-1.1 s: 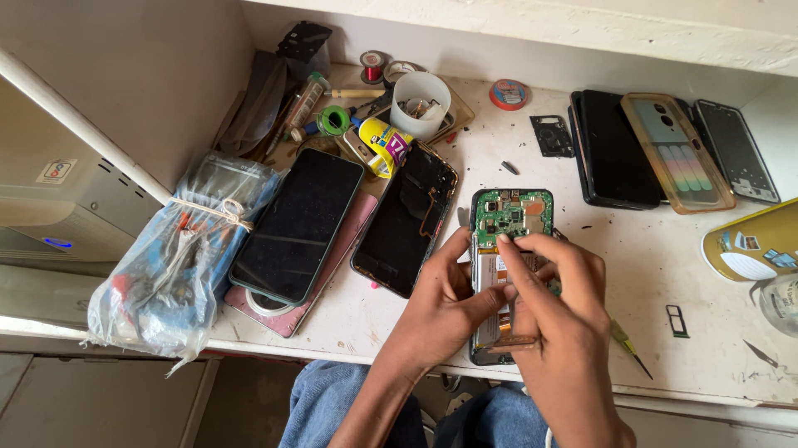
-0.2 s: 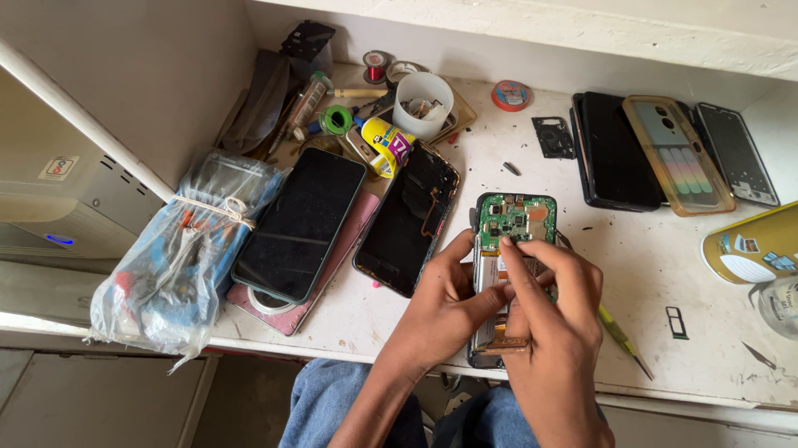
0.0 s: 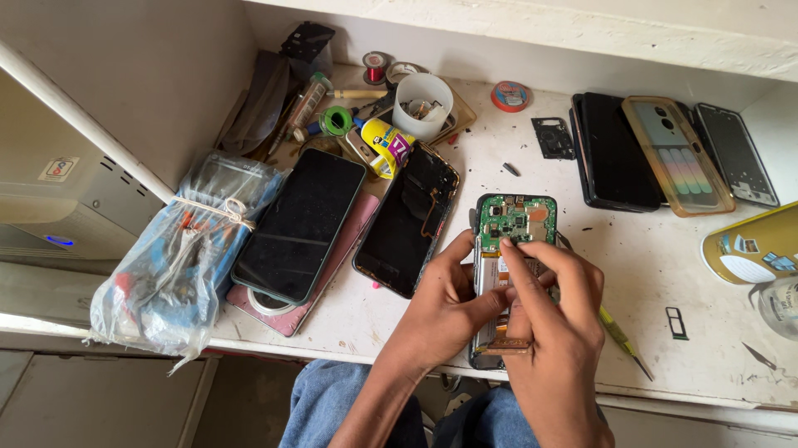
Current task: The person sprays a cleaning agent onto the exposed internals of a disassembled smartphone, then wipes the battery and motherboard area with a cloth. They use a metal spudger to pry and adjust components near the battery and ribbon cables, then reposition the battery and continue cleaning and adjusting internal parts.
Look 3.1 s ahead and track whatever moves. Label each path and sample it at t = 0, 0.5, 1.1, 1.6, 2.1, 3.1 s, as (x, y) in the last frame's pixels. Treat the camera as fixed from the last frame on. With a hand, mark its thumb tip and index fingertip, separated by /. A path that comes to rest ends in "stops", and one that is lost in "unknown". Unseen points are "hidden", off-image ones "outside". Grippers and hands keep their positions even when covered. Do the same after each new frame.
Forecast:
disassembled smartphone with green motherboard: (514, 280) (504, 273) (503, 271) (479, 281) (418, 329) (416, 355)
orange ribbon flex cable: (504, 320) (506, 311) (593, 231) (662, 167) stops
left hand: (513, 297)/(512, 242) (510, 282)/(499, 239) (499, 250)/(500, 225) (471, 254)/(472, 237) (411, 327)/(409, 305) (410, 335)/(417, 312)
right hand: (522, 298)/(504, 243) (546, 286)/(535, 257) (680, 292)/(688, 269) (567, 299)/(578, 277) (552, 298)/(565, 275) (384, 218)/(381, 138)

